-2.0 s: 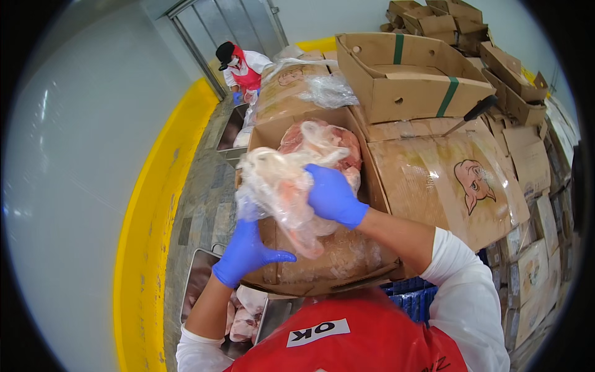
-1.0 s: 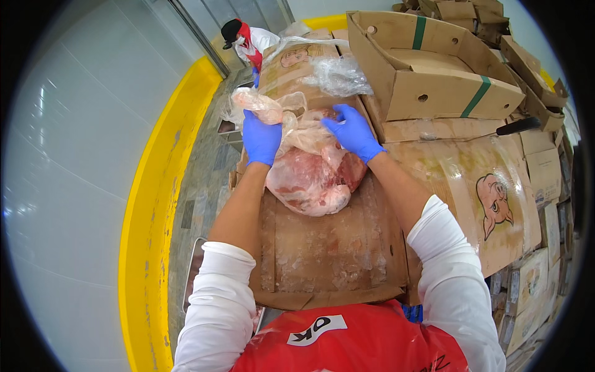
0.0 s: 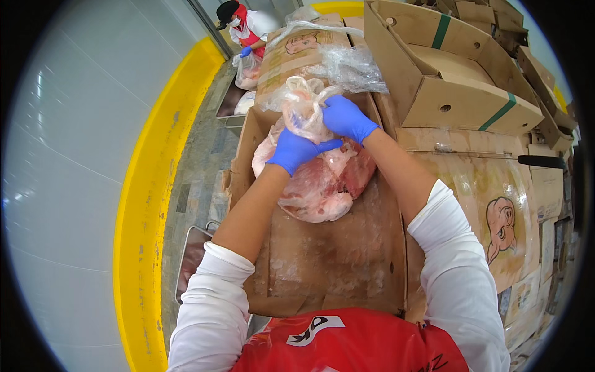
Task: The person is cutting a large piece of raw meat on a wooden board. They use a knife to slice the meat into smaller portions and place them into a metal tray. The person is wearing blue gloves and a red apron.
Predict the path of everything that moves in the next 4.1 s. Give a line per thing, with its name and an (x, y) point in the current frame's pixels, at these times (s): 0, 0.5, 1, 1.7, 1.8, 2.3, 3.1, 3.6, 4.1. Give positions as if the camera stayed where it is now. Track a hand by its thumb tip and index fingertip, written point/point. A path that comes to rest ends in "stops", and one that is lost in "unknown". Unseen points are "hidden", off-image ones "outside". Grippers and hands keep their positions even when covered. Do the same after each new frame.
clear plastic meat wrapping: (303, 108) (295, 105) (279, 113) (280, 114) (281, 114) (289, 114) (296, 110) (299, 111) (302, 111)
black-handled knife: (523, 160) (523, 160) (523, 160) (523, 160) (523, 160) (528, 167) (423, 258) (374, 229) (361, 222)
left hand: (339, 144)/(321, 109) (332, 129)/(317, 103) (289, 110)/(295, 114) (319, 146)/(304, 118) (319, 144)/(305, 122) (316, 126)/(300, 114) (311, 125)/(295, 110) (310, 120)/(301, 112) (315, 121)/(304, 110)
right hand: (318, 109)/(321, 109) (311, 101)/(318, 101) (307, 69)/(304, 72) (311, 103)/(299, 109) (311, 106)/(301, 112) (526, 155)/(537, 150) (438, 293)/(445, 268) (389, 270)/(392, 245) (353, 262)/(376, 243)

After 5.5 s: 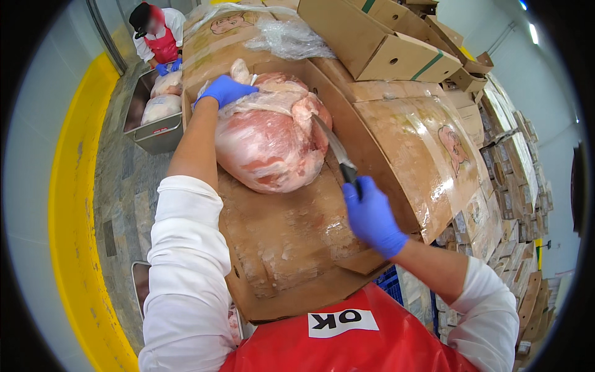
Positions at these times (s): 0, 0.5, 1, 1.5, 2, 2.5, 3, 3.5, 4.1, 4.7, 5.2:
clear plastic meat wrapping: (239, 86) (241, 83) (229, 91) (230, 94) (225, 95) (224, 91) (231, 90) (224, 91) (227, 89) (227, 81) (240, 73)
black-handled knife: (342, 160) (319, 170) (367, 168) (338, 154) (320, 164) (358, 147) (325, 166) (304, 166) (308, 170) (378, 140) (365, 106)
left hand: (258, 91)/(234, 89) (257, 92)/(234, 87) (247, 99)/(223, 100) (246, 101)/(224, 100) (248, 100)/(226, 99) (245, 99)/(224, 99) (255, 98)/(230, 90) (247, 100)/(218, 97) (249, 96)/(225, 88) (242, 83)/(227, 85) (250, 71)/(236, 76)
right hand: (346, 187)/(355, 187) (307, 205)/(320, 205) (387, 191)/(385, 193) (343, 180)/(350, 188) (316, 195)/(323, 200) (387, 162)/(391, 175) (319, 195)/(330, 198) (289, 197)/(291, 208) (300, 194)/(298, 203) (390, 176)/(392, 166) (388, 120)/(400, 128)

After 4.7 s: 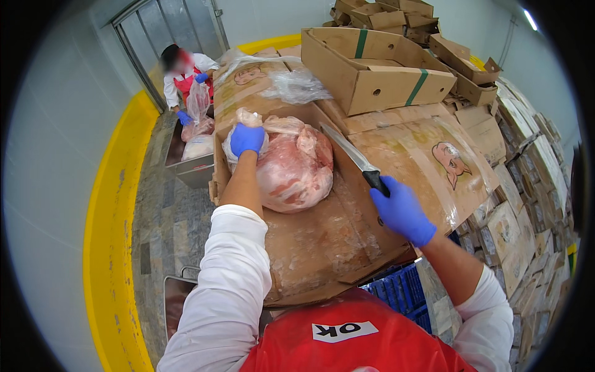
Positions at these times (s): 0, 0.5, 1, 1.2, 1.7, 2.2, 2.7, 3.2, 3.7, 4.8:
clear plastic meat wrapping: (247, 126) (257, 119) (252, 121) (249, 119) (247, 122) (252, 120) (278, 96) (265, 116) (284, 104) (349, 203)
black-handled knife: (362, 164) (349, 137) (327, 180) (319, 183) (326, 160) (314, 178) (420, 153) stops
left hand: (258, 127)/(248, 129) (265, 117)/(255, 122) (262, 117)/(255, 120) (260, 116)/(252, 122) (257, 118)/(248, 124) (261, 116)/(251, 123) (282, 102)/(277, 101) (289, 105)/(269, 110) (297, 100)/(279, 94) (318, 199)/(331, 183)
right hand: (373, 193)/(379, 186) (366, 145)/(382, 151) (321, 204)/(332, 202) (310, 205)/(321, 205) (331, 175)/(337, 187) (301, 197)/(308, 204) (423, 173)/(433, 167) (288, 128)/(287, 123) (294, 106)/(289, 111) (354, 239)/(371, 194)

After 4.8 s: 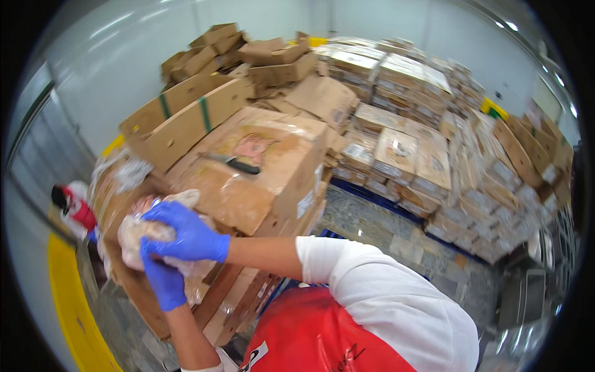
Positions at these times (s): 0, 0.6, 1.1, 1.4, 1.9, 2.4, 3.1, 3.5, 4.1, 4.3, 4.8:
large raw pork leg: (146, 206) (146, 206) (146, 206) (146, 206) (146, 206) (146, 206) (146, 206) (146, 206) (146, 245) (146, 243) (146, 253)
clear plastic meat wrapping: (153, 232) (203, 200) (184, 284) outside outside outside hidden hidden hidden hidden hidden
left hand: (140, 241)/(153, 227) (176, 204)/(189, 182) (174, 282)/(167, 268) outside unknown
right hand: (152, 251)/(147, 219) (210, 230)/(197, 182) (217, 310)/(186, 276) outside outside (243, 334)/(233, 337) (253, 329)/(241, 327) (149, 228)/(143, 223) (138, 205)/(145, 215) (135, 204)/(144, 215) (135, 212)/(142, 226)

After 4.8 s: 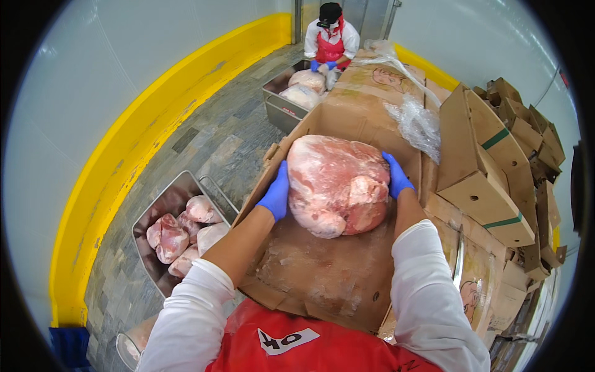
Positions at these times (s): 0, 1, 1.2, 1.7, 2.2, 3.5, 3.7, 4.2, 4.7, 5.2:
large raw pork leg: (337, 186) (328, 197) (321, 202) (325, 214) (329, 224) (185, 218) stops
open brown cardboard box bottom: (330, 232) (330, 232) (330, 232) (330, 232) (330, 232) (330, 232) (318, 220) (322, 209) (308, 207) (312, 230)
cardboard box lid with green tape: (485, 167) (485, 167) (485, 167) (485, 167) (485, 167) (485, 167) (485, 167) (493, 171) (480, 147) (338, 174)
left hand: (284, 162)/(301, 167) (299, 264)/(233, 212) (278, 271)/(224, 225) (246, 239)/(242, 226) (240, 230)/(264, 223) (197, 238)/(211, 232) (210, 235)/(227, 221) (229, 260)/(229, 245) (220, 261)/(200, 246) (224, 234)/(227, 233)
right hand: (385, 151)/(369, 160) (359, 158)/(341, 164) (346, 163)/(333, 167) (340, 163)/(331, 166) (337, 169)/(330, 169) (313, 276)/(338, 254) (321, 331)/(346, 306) (453, 191)/(483, 177) (508, 128)/(510, 142) (363, 313)/(383, 319)

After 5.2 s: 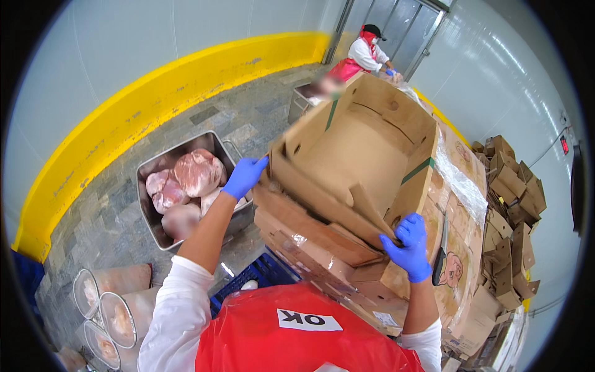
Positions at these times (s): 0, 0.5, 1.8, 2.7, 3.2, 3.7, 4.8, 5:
open brown cardboard box bottom: (325, 200) (333, 188) (485, 258) outside stops
cardboard box lid with green tape: (358, 158) (346, 173) (508, 270) outside stops
left hand: (266, 166)/(263, 170) (293, 151)/(282, 132) (512, 237)/(509, 193) (341, 353)/(353, 342) (299, 299)/(292, 285) (205, 308)/(198, 305) outside outside
right hand: (379, 236)/(397, 239) (348, 249)/(362, 245) outside outside outside (378, 335)/(374, 336) (275, 289)/(279, 289) (249, 294)/(254, 293)

